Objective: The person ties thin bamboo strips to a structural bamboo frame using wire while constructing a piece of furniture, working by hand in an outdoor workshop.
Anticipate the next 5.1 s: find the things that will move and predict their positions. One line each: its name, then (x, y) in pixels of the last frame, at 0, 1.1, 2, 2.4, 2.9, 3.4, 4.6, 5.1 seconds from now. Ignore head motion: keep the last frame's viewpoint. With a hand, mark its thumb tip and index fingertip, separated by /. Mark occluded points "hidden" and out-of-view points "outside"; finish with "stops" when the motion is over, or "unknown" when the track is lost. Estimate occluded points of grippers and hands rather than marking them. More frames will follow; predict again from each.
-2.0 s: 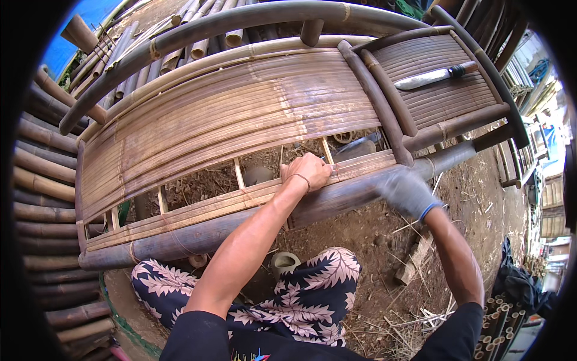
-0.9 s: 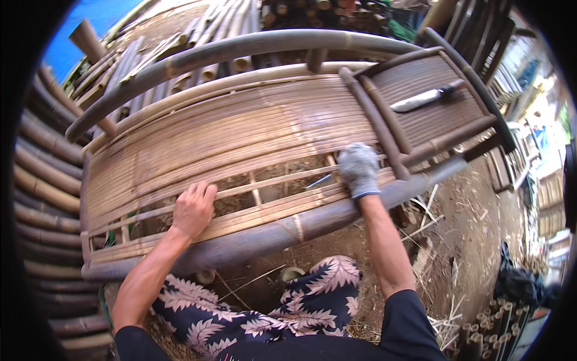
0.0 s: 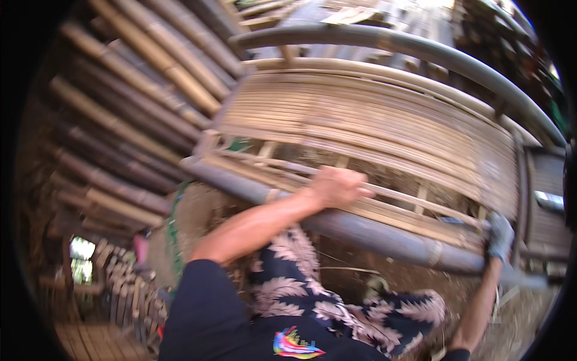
thin bamboo strip: (347, 182) (402, 205) (409, 207) stops
thin copper wire: hidden (512, 241) (502, 252) (482, 240) (504, 236) (477, 251) hidden hidden
thin copper wire: (340, 221) (340, 221) (340, 221) (340, 221) (340, 221) hidden (407, 204) (424, 206)
left hand: (361, 195)/(346, 187) (468, 218)/(461, 212) (478, 214)/(469, 217) (468, 223)/(459, 226) (470, 225)/(462, 228) (469, 229)/(462, 231) (396, 188)/(398, 190) (427, 199)/(423, 201)

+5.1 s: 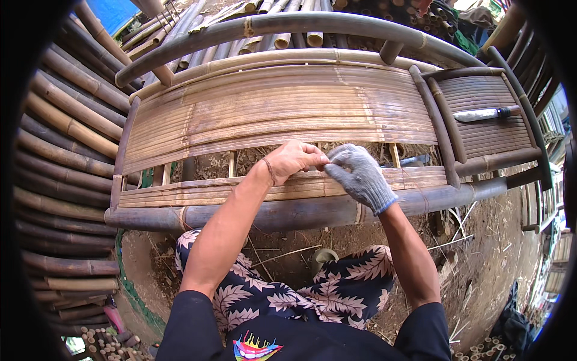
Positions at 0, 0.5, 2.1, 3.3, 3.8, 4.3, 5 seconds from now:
thin copper wire: (325, 168) (375, 200) (335, 198) hidden hidden hidden hidden
thin copper wire: hidden hidden (254, 216) (245, 174) (298, 195) (231, 164) (261, 208)
left hand: (328, 160)/(325, 164) (315, 170)/(307, 178) (256, 188)/(269, 182) (236, 171)/(233, 172) (259, 204)/(261, 198) (218, 179)/(217, 162) (235, 180)/(236, 183)
right hand: (325, 171)/(330, 163) (449, 221)/(464, 206) (431, 206)/(442, 202) (245, 175)/(245, 167) (433, 164)/(407, 183) (249, 145)/(249, 162) (264, 243)/(271, 241)

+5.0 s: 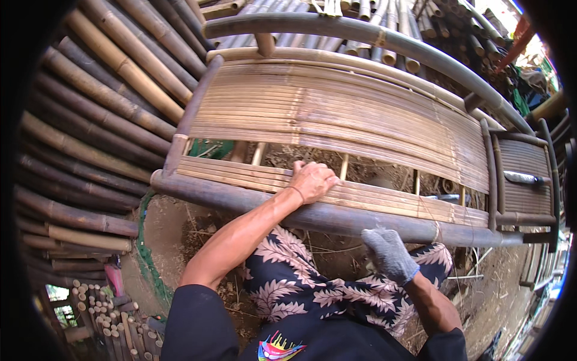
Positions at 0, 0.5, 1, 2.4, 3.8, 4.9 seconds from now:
thin bamboo strip: hidden hidden (329, 149) (329, 149) (309, 152) (320, 173)
thin copper wire: hidden hidden (280, 153) (293, 218) hidden hidden
left hand: (336, 179)/(332, 181) (264, 188)/(266, 187) (238, 142)/(237, 137) (316, 264)/(313, 260) (290, 154)/(282, 144) (253, 158)/(248, 163)
right hand: (364, 248)/(371, 247) (426, 204)/(455, 181) (348, 151)/(346, 155) (280, 188)/(282, 193) (372, 154)/(374, 154) (353, 164)/(359, 170)

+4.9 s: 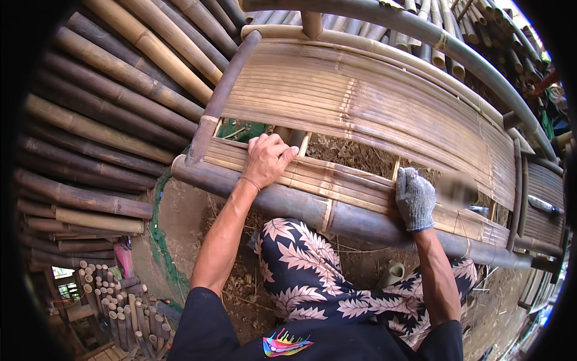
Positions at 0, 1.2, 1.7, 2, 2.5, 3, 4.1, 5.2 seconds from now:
thin copper wire: hidden hidden hidden hidden hidden (410, 234) (383, 178) (465, 259)
thin copper wire: hidden (301, 157) (384, 214) (358, 258) (324, 187) (339, 225) hidden (317, 185)
left hand: (296, 151)/(287, 154) (294, 147)/(289, 147) (347, 211)/(350, 195) (347, 261)/(354, 254) (302, 156)/(299, 158) (304, 155)/(308, 143) (380, 174)/(375, 174) (433, 247)/(430, 236)
right hand: (402, 170)/(405, 176) (316, 155)/(316, 151) (466, 233)/(450, 220) (318, 170)/(323, 184) (345, 207)/(355, 210) (359, 259)/(358, 250) (387, 177)/(384, 174) unknown

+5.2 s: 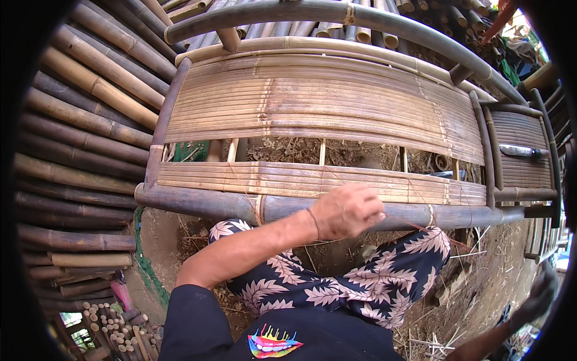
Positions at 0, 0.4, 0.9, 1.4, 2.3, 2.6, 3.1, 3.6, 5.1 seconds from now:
thin copper wire: (419, 199) hidden hidden hidden (395, 181) (389, 174) (430, 192) (440, 215) hidden
thin copper wire: (424, 228) (366, 215) (349, 193) (361, 226) (383, 220) (383, 220) (383, 220) (383, 220) hidden
left hand: (380, 222)/(374, 212) (361, 268)/(367, 256) (316, 168)/(313, 170) (319, 169)/(318, 164) (372, 150)/(371, 149) (378, 168)/(378, 169) (403, 169)/(399, 164) (457, 252)/(465, 241) (465, 210)/(467, 207)
right hand: (548, 274)/(553, 265) (360, 168)/(355, 177) (377, 209)/(386, 218) (377, 253)/(374, 250) (432, 163)/(432, 168) (391, 173)/(390, 171) (462, 223)/(459, 222) (436, 193)/(432, 204) (485, 233)/(500, 221)

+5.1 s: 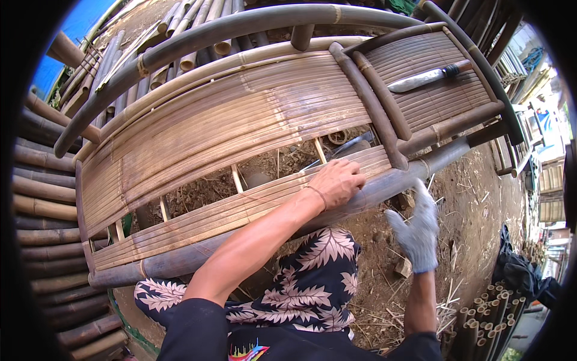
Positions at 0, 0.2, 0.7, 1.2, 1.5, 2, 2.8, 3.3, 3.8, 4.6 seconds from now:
thin bamboo strip: hidden hidden hidden hidden hidden (233, 162) (233, 162) (258, 173) (199, 197) (259, 183)
thin copper wire: hidden (363, 152) (324, 167) (376, 173) (365, 176) (350, 152) (342, 197) (310, 220) stops
left hand: (359, 190)/(362, 185) (337, 146)/(339, 144) (317, 162)/(312, 162) (325, 156)/(315, 166) (320, 163)/(314, 170) (320, 169)/(316, 174) (296, 163)/(294, 154) (264, 182)/(257, 170) (207, 200)/(189, 203) (271, 203)/(264, 162)
right hand: (395, 210)/(416, 186) (400, 162)/(396, 163) (325, 160)/(324, 159) (439, 184)/(441, 183) (420, 181)/(443, 163) (409, 115)/(383, 134) (381, 199)/(384, 205) (335, 141)/(338, 147) (350, 140)/(351, 141) (416, 158)/(404, 157)

